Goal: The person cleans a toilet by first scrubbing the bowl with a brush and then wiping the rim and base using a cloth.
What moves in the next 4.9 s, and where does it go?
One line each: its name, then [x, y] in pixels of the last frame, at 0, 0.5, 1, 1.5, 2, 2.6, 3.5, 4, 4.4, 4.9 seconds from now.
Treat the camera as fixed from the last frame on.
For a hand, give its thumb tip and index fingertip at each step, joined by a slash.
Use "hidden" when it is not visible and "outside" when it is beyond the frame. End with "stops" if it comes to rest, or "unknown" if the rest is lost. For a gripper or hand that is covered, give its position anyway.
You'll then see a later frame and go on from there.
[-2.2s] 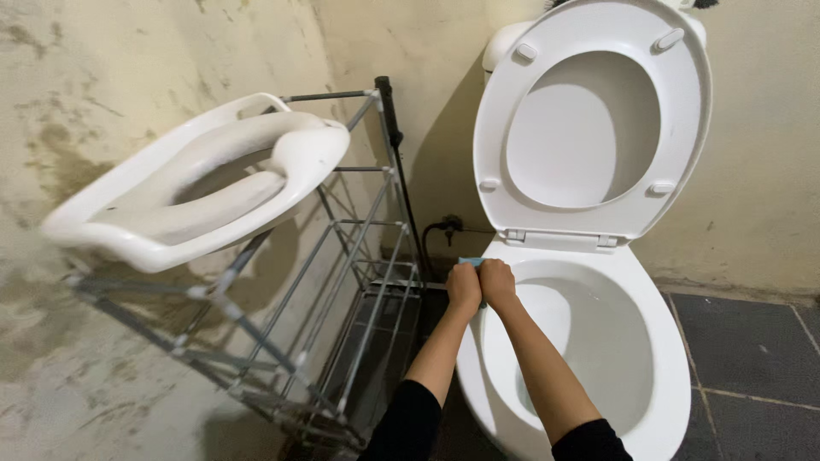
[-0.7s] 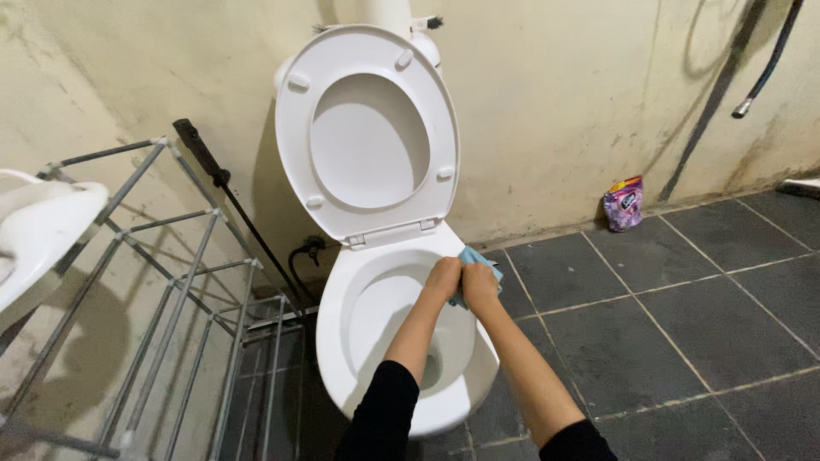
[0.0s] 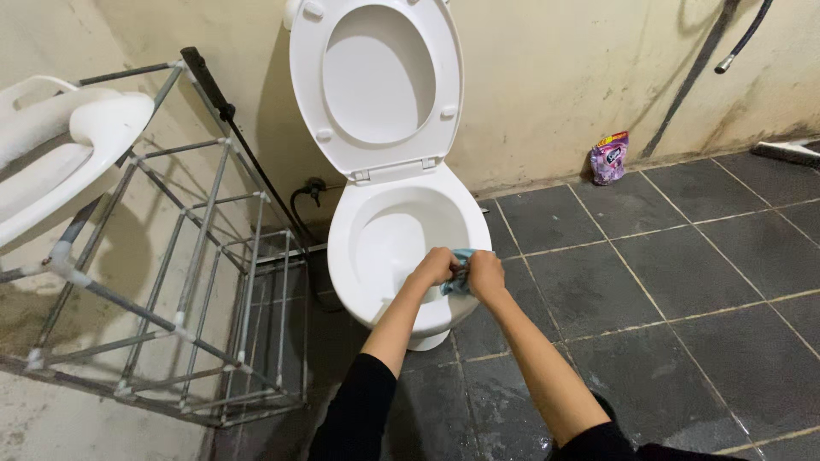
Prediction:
light blue cloth: [460, 270] [472, 240] [460, 197] [418, 182] [397, 171] [328, 219] [340, 253] [336, 212] [347, 182] [344, 176]
left hand: [446, 274]/[457, 269] [460, 257]/[469, 252] [455, 203]/[451, 208] [407, 201]/[407, 202] [382, 191]/[384, 189] [329, 236]/[327, 232] [330, 266]/[332, 270] [327, 224]/[330, 226] [336, 194]/[339, 197] [338, 185]/[341, 188]
right hand: [475, 266]/[476, 268] [488, 248]/[487, 250] [464, 207]/[466, 212] [422, 197]/[422, 199] [395, 183]/[393, 184] [335, 215]/[333, 217] [348, 262]/[350, 265] [342, 224]/[336, 225] [350, 197]/[348, 199] [351, 189]/[348, 190]

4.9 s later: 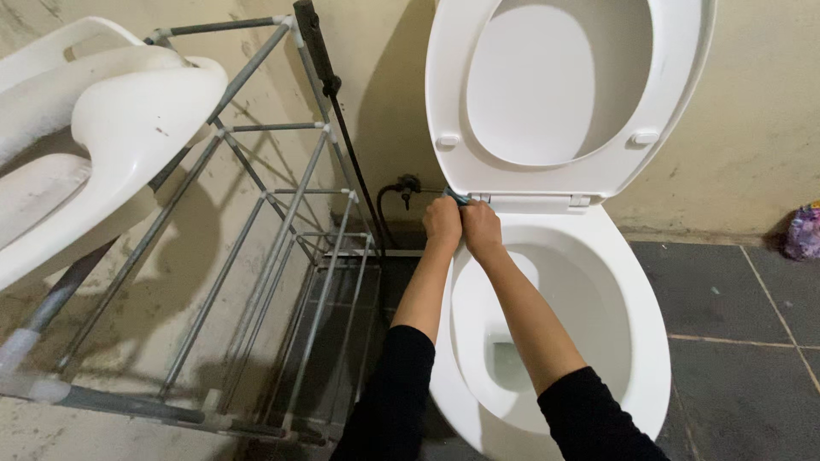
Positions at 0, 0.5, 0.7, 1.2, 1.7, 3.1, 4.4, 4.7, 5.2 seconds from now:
light blue cloth: [460, 200] [517, 201] [573, 180] [486, 179] [561, 194] [630, 160] [549, 205] [583, 208] [607, 212]
left hand: [449, 208]/[450, 213] [506, 214]/[509, 208] [563, 196]/[566, 190] [473, 187]/[478, 181] [545, 211]/[546, 212] [611, 182]/[608, 181] [525, 233]/[525, 231] [557, 233]/[559, 232] [580, 228]/[581, 227]
right hand: [467, 220]/[461, 220] [522, 220]/[518, 212] [583, 203]/[576, 195] [493, 199]/[490, 193] [570, 214]/[565, 209] [635, 184]/[634, 180] [551, 233]/[550, 232] [584, 229]/[581, 227] [601, 230]/[599, 231]

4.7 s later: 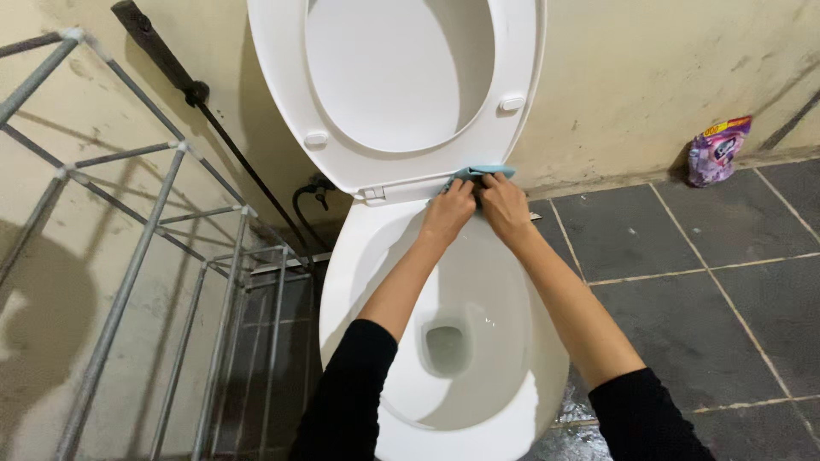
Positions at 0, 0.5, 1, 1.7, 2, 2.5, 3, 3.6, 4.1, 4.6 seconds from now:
light blue cloth: [482, 174] [506, 174] [518, 242] [491, 194] [500, 194] [541, 280] [556, 284] [497, 190] [412, 188] [347, 235]
left hand: [461, 205]/[464, 202] [483, 194]/[485, 193] [502, 249]/[504, 248] [474, 191]/[475, 193] [485, 194]/[486, 199] [518, 285]/[528, 282] [548, 301]/[548, 303] [490, 205]/[493, 207] [394, 199]/[398, 203] [338, 246]/[335, 236]
right hand: [486, 195]/[484, 193] [504, 192]/[503, 193] [545, 252]/[523, 241] [503, 180]/[492, 176] [525, 197]/[506, 188] [560, 279]/[549, 276] [568, 305]/[566, 300] [513, 208]/[508, 208] [421, 202]/[419, 201] [356, 233]/[352, 227]

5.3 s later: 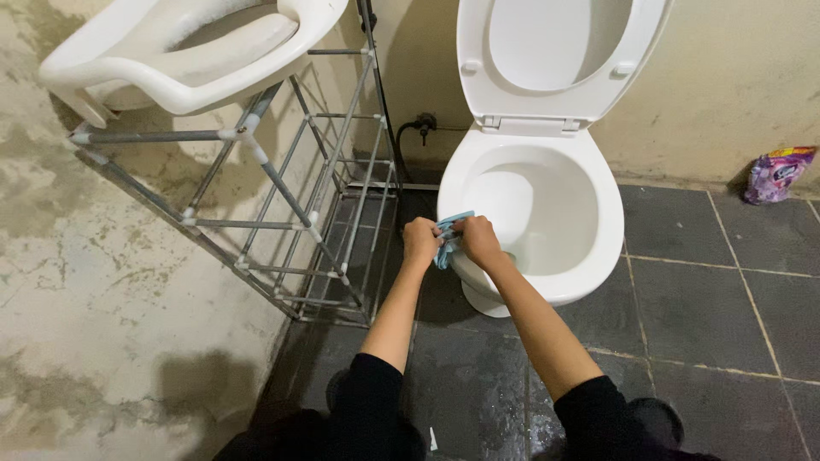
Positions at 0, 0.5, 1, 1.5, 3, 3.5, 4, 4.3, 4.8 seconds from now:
light blue cloth: [448, 236] [455, 196] [468, 143] [457, 97] outside [466, 78] [545, 113] [601, 92] outside
left hand: [442, 241]/[438, 232] [443, 199]/[444, 206] [460, 155]/[459, 158] [453, 116]/[455, 101] outside [462, 91]/[464, 87] [532, 121]/[535, 118] [589, 110]/[587, 111] [630, 24]/[632, 18]
right hand: [465, 235]/[454, 226] [468, 204]/[458, 199] [472, 155]/[472, 157] [472, 106]/[467, 93] outside [480, 95]/[477, 85] [556, 131]/[555, 118] [611, 115]/[608, 102] [649, 30]/[649, 11]

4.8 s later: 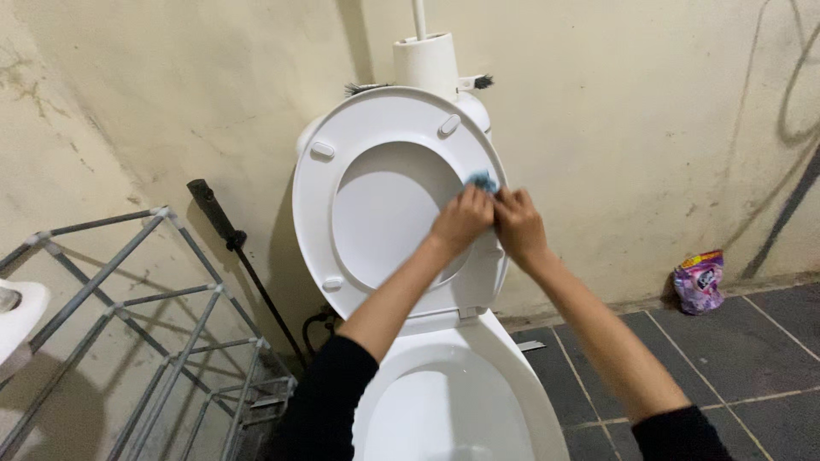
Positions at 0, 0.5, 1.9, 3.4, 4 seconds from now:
light blue cloth: [482, 184] [495, 188] [486, 277] [448, 286] [397, 168]
white toilet seat ring: [400, 209] [400, 209] [400, 209] [409, 231] [405, 256]
left hand: [479, 204]/[479, 198] [485, 203]/[485, 203] [481, 295]/[479, 293] [429, 309]/[435, 308] [365, 142]/[373, 144]
right hand: [497, 210]/[489, 196] [495, 222]/[497, 205] [489, 302]/[487, 296] [458, 315]/[454, 309] [423, 139]/[393, 127]

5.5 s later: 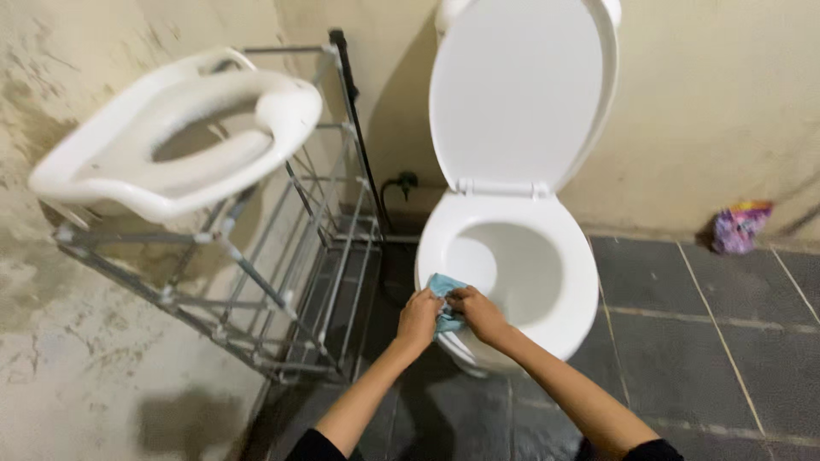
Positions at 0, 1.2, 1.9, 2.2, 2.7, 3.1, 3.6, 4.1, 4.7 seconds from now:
light blue cloth: [446, 302] [587, 246] [579, 330] [567, 340] [584, 257] [550, 203] [461, 206] [446, 251] [494, 319]
left hand: [440, 304]/[438, 305] [580, 247]/[577, 244] [555, 333]/[559, 330] [543, 353]/[543, 348] [565, 272]/[566, 271] [537, 215]/[537, 216] [448, 212]/[448, 215] [430, 254]/[432, 256] [471, 321]/[475, 320]
right hand: [460, 309]/[447, 300] [595, 257]/[591, 255] [587, 344]/[580, 337] [562, 357]/[564, 354] [583, 271]/[581, 270] [549, 212]/[547, 213] [459, 214]/[459, 214] [451, 259]/[446, 256] [499, 334]/[494, 330]

